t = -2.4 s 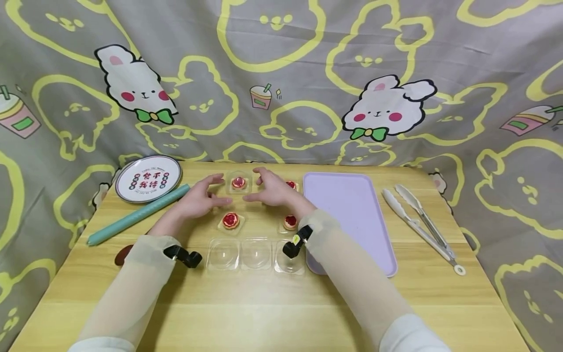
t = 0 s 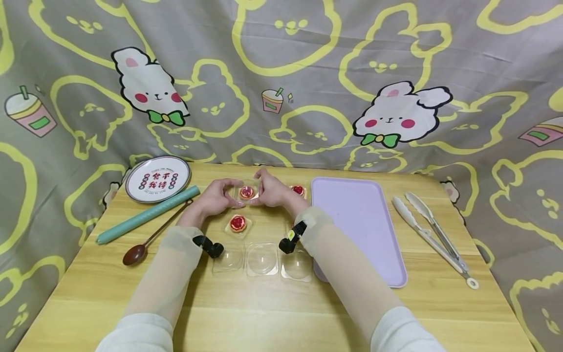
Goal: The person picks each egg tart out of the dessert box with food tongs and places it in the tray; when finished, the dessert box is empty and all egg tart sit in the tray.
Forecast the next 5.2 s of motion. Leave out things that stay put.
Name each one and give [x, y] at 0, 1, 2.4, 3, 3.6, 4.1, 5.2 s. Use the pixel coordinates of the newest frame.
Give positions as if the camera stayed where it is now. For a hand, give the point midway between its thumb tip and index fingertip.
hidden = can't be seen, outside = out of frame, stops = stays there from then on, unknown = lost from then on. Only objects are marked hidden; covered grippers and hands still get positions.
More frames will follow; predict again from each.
clear plastic dome lid: [247, 191] [247, 192] [257, 190] [275, 210] [278, 216] [283, 209] [272, 227]
left hand: [243, 195] [244, 196] [239, 187] [266, 209] [265, 224] [271, 217] [262, 223]
right hand: [252, 190] [249, 191] [265, 188] [279, 206] [288, 219] [296, 203] [284, 221]

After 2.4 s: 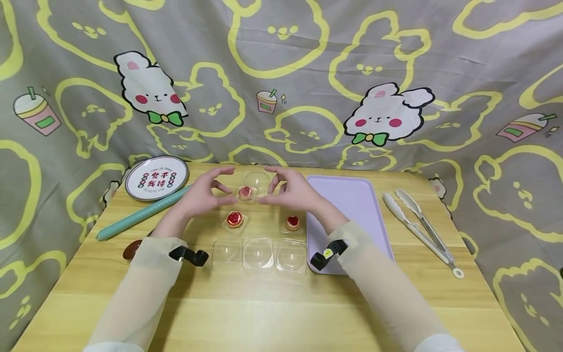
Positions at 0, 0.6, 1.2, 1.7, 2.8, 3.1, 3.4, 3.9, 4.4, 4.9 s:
clear plastic dome lid: [252, 186] [269, 203] [271, 208] [277, 202] [267, 219] [255, 217] [234, 215] [206, 226] [192, 244] [191, 251]
left hand: [235, 184] [261, 204] [260, 217] [265, 211] [257, 216] [243, 213] [220, 213] [190, 223] [176, 242] [175, 248]
right hand: [260, 184] [273, 200] [282, 212] [289, 197] [278, 214] [266, 213] [244, 214] [216, 223] [200, 241] [200, 249]

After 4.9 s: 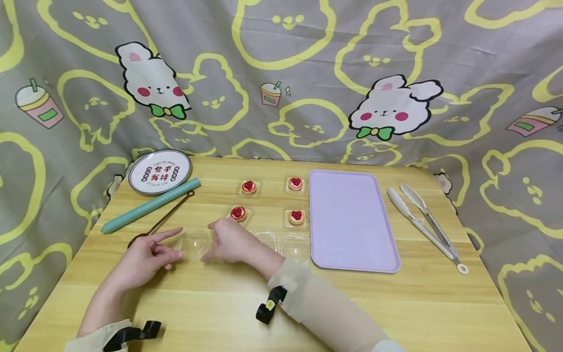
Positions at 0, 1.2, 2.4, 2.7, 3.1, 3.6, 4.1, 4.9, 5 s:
white and steel food tongs: [428, 225] [428, 225] [428, 225] [428, 225] [428, 225] [428, 223] [429, 222] [436, 211] [432, 207]
left hand: [179, 243] [200, 227] [287, 212] [292, 211] stops
right hand: [204, 244] [256, 217] [408, 208] [423, 209] [435, 218] [432, 223] [428, 225] [431, 217] [428, 211]

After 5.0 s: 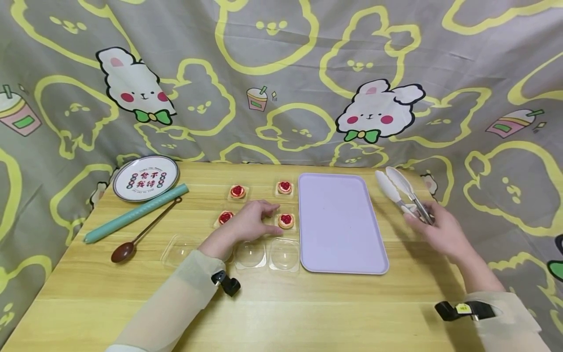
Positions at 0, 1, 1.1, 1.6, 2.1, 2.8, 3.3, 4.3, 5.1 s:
white and steel food tongs: [416, 208] [355, 204] [349, 207] [328, 213] [319, 214] [317, 213] [317, 211] [352, 197] [355, 198]
egg tart with red topping: [286, 221] [286, 221] [286, 221] [286, 221] [286, 221] [285, 219] [286, 216] [320, 199] [321, 201]
right hand: [414, 211] [354, 209] [348, 211] [328, 217] [318, 217] [317, 216] [319, 213] [355, 200] [357, 201]

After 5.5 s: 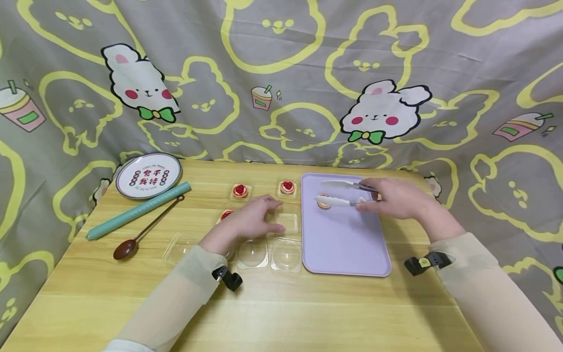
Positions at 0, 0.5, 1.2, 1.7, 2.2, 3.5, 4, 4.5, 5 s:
white and steel food tongs: [358, 196] [346, 187] [335, 184] [326, 183] [318, 181] [353, 183] [377, 196] [379, 202] [381, 203]
egg tart with red topping: [287, 187] [287, 187] [287, 187] [287, 187] [288, 184] [317, 183] [345, 195] [347, 202] [348, 203]
left hand: [284, 215] [281, 187] [287, 181] stops
right hand: [360, 197] [348, 189] [335, 183] [327, 183] [317, 185] [353, 184] [382, 200] [384, 207] [386, 207]

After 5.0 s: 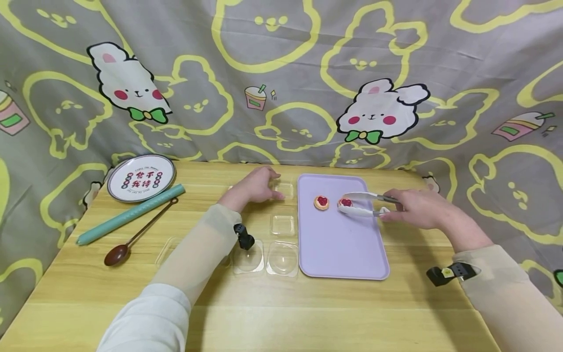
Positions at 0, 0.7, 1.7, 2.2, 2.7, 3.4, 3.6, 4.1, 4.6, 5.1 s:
white and steel food tongs: [378, 204] [383, 203] [362, 195] [343, 193] [319, 190] [291, 187] [280, 185] [265, 182] [260, 181] [260, 182]
left hand: [282, 186] [283, 186] [244, 182] [234, 188] stops
right hand: [384, 209] [387, 206] [367, 198] [342, 196] [320, 191] [287, 186] [277, 184] [262, 182] [259, 184] [258, 187]

